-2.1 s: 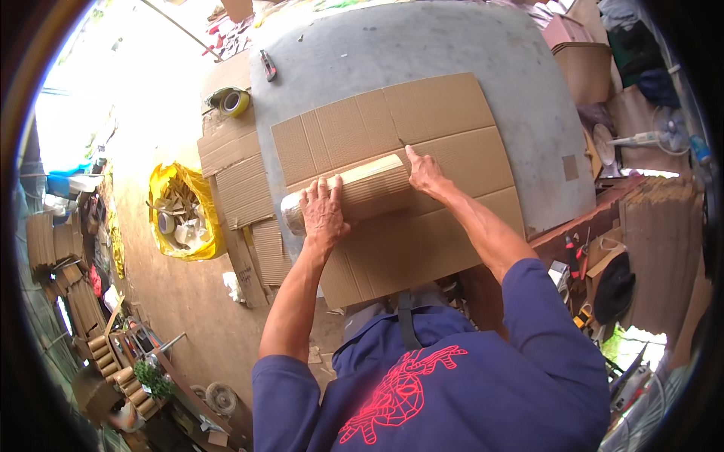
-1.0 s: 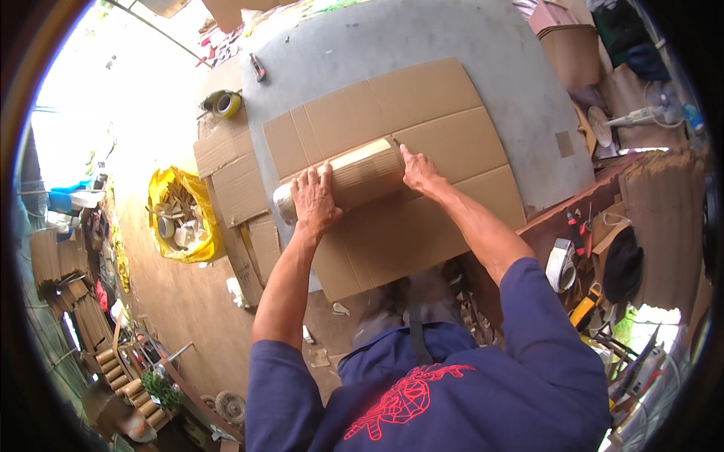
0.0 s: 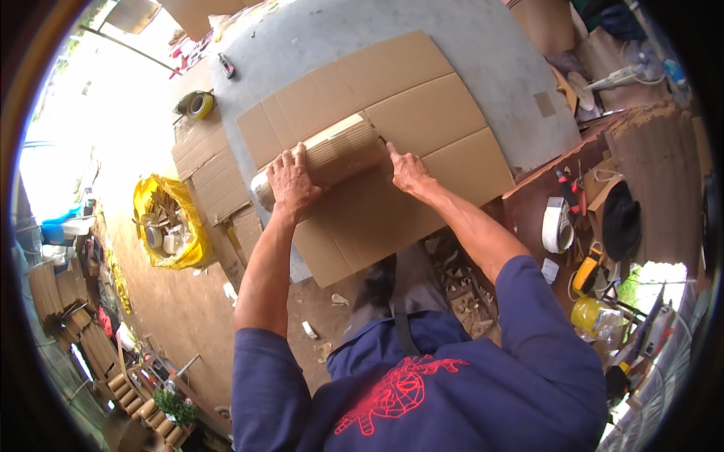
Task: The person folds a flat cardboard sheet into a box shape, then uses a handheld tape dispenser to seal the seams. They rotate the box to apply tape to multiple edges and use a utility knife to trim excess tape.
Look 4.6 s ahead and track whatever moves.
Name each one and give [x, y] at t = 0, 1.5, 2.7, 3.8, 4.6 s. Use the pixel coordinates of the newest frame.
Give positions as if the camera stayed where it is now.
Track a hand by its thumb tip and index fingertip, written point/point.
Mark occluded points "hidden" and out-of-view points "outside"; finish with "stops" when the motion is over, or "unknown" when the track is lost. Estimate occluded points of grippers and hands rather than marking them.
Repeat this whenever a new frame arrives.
large creased cardboard sheet: [379, 172] [379, 172] [379, 172] [379, 172] [380, 141]
red and black utility knife: [384, 141] [406, 199] [421, 240] [556, 200] [541, 188]
left hand: [321, 187]/[300, 145] [324, 184]/[302, 142] [325, 183]/[302, 141] [322, 185]/[299, 143] [294, 213]/[271, 170]
right hand: [400, 169]/[394, 145] [427, 218]/[419, 188] [442, 253]/[436, 224] [521, 216]/[539, 199] [482, 115]/[486, 123]

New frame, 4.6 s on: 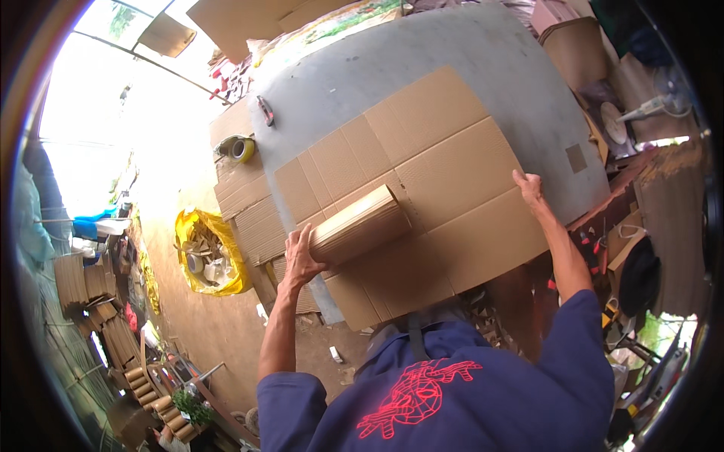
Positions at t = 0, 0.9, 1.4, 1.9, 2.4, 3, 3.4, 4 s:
large creased cardboard sheet: [413, 201] [383, 211] [435, 198] [431, 200] [403, 210] [388, 212] [434, 204] [421, 202]
cardboard-wrapped cylinder: [353, 228] [317, 236] [269, 217] [272, 228] stops
left hand: [330, 267]/[309, 226] [333, 266]/[305, 241] [297, 218]/[279, 238] [324, 233]/[293, 218] [391, 240]/[370, 218] [377, 255]/[370, 229] [382, 250]/[372, 223] [387, 241]/[364, 220]
right hand: [512, 173]/[516, 179] [444, 207]/[443, 214] [542, 181]/[550, 177] [530, 198]/[538, 194] [474, 245]/[476, 214] [354, 271]/[363, 229] [538, 200]/[550, 195] [529, 184]/[534, 205]

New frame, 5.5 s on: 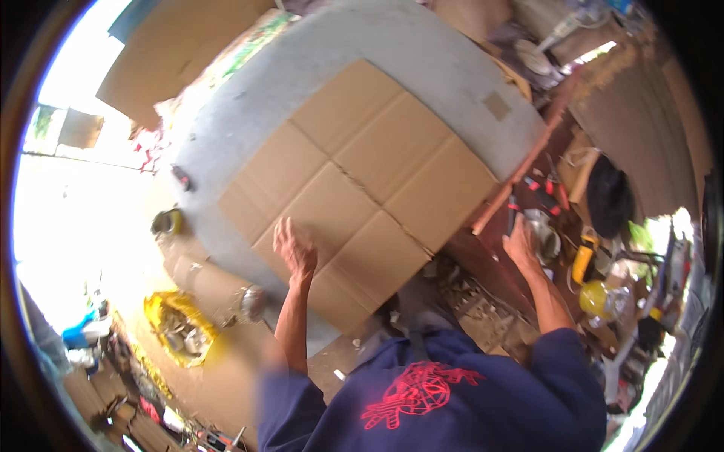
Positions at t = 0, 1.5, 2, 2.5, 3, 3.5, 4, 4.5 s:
large creased cardboard sheet: [356, 192] [256, 140] [286, 169] [307, 173] [295, 176] [275, 167] [238, 198] [299, 206]
red and black utility knife: [511, 216] [326, 120] [359, 168] [397, 205] [405, 222] [408, 212] [428, 241] [441, 211]
left hand: [307, 234]/[286, 218] [175, 110]/[161, 99] [182, 111]/[163, 105] [198, 114]/[170, 118] [220, 108]/[185, 107] [188, 105]/[165, 104] [159, 114]/[143, 130] [232, 119]/[219, 110]
right hand: [508, 234]/[521, 218] [369, 148]/[335, 109] [403, 193]/[375, 154] [419, 218]/[399, 191] [427, 226]/[410, 198] [419, 229]/[403, 203] [437, 253]/[424, 232] [448, 225]/[445, 204]

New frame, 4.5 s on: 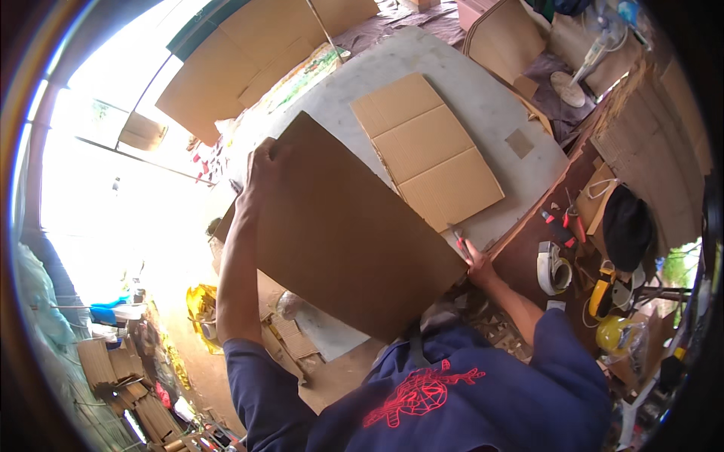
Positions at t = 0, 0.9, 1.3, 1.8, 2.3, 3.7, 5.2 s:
large creased cardboard sheet: [339, 226] [369, 230] [354, 253] [354, 253] [354, 253] [363, 270] [333, 235]
cardboard-wrapped cylinder: [276, 298] [276, 298] [276, 298] [240, 289] [271, 269] [340, 250] [316, 275]
red and black utility knife: [460, 242] [546, 177] [534, 250] [513, 261] stops
left hand: [291, 150]/[280, 141] [407, 317]/[404, 292] [392, 334]/[391, 303] [284, 292]/[278, 307] [315, 286]/[290, 253] [331, 282]/[324, 243] [351, 282]/[341, 263]
right hand: [470, 257]/[469, 237] [520, 190]/[527, 189] [527, 264]/[545, 250] [434, 275]/[435, 258] [449, 296]/[454, 302] [403, 313]/[402, 316] [394, 222]/[404, 212]

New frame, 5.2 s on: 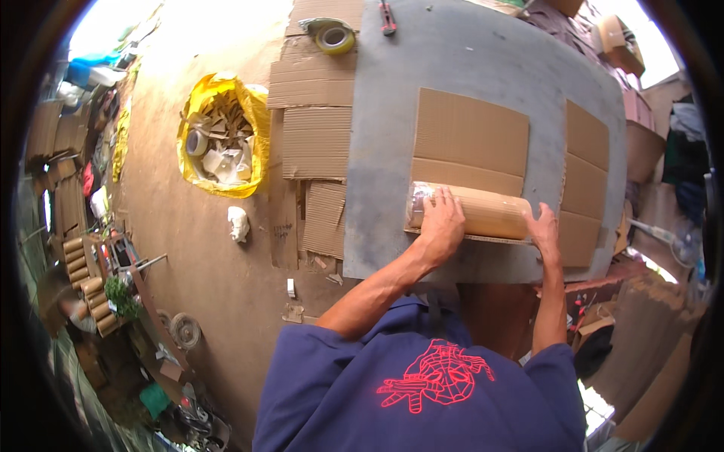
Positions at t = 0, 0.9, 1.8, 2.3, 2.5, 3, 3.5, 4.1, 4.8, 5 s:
large creased cardboard sheet: [469, 164] [477, 169] [486, 194] [475, 213] [469, 228] [469, 229] [466, 229] [468, 229] [461, 220] [459, 218]
cardboard-wrapped cylinder: [469, 211] [491, 209] hidden hidden hidden hidden hidden hidden hidden hidden
left hand: [449, 223]/[453, 195] [418, 235]/[444, 204] [419, 229]/[420, 212] [415, 222]/[418, 197] [418, 246]/[408, 214] [437, 246]/[414, 190] [429, 234]/[419, 192] [399, 190]/[418, 193] [436, 227]/[448, 213] [434, 223]/[445, 209]
right hand: [527, 209]/[537, 208] [494, 131]/[500, 111] [471, 225]/[472, 195] [490, 234]/[482, 206] [492, 250]/[480, 225] [490, 246]/[479, 221] [482, 239]/[474, 217] [479, 238]/[472, 221] [466, 227]/[466, 223] [482, 228]/[483, 223]

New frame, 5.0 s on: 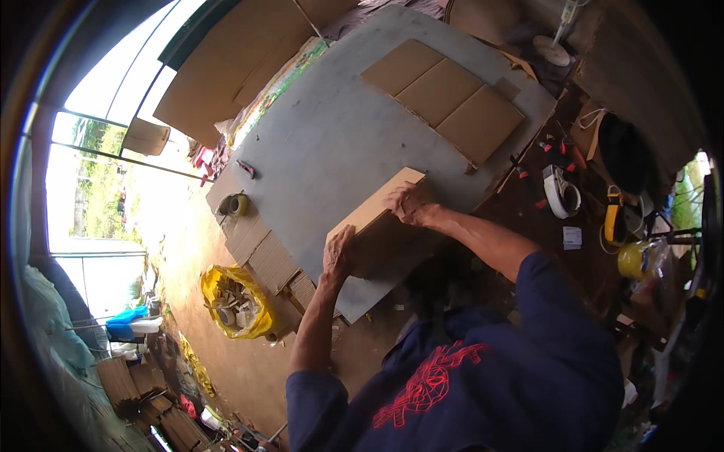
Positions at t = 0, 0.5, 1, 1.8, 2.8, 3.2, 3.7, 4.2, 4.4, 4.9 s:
white handheld tape dispenser: [561, 192] [561, 192] [561, 194] [489, 203] [399, 241] [387, 229] [380, 231] stops
left hand: [354, 243]/[354, 229] [363, 231]/[364, 214] [358, 223]/[354, 212] [372, 222]/[365, 224] [384, 224]/[385, 229] [379, 205]/[381, 213] [369, 197]/[373, 203] [371, 211]/[365, 208] [376, 225]/[378, 208] [381, 243]/[377, 219]
right hand: [392, 211]/[390, 208] [401, 224]/[395, 210] [554, 211]/[563, 201] [483, 227]/[491, 212] [407, 255]/[410, 246] [396, 237]/[403, 240] [393, 236]/[399, 248] [397, 240]/[404, 253] [396, 238]/[402, 251] [394, 233]/[398, 248]

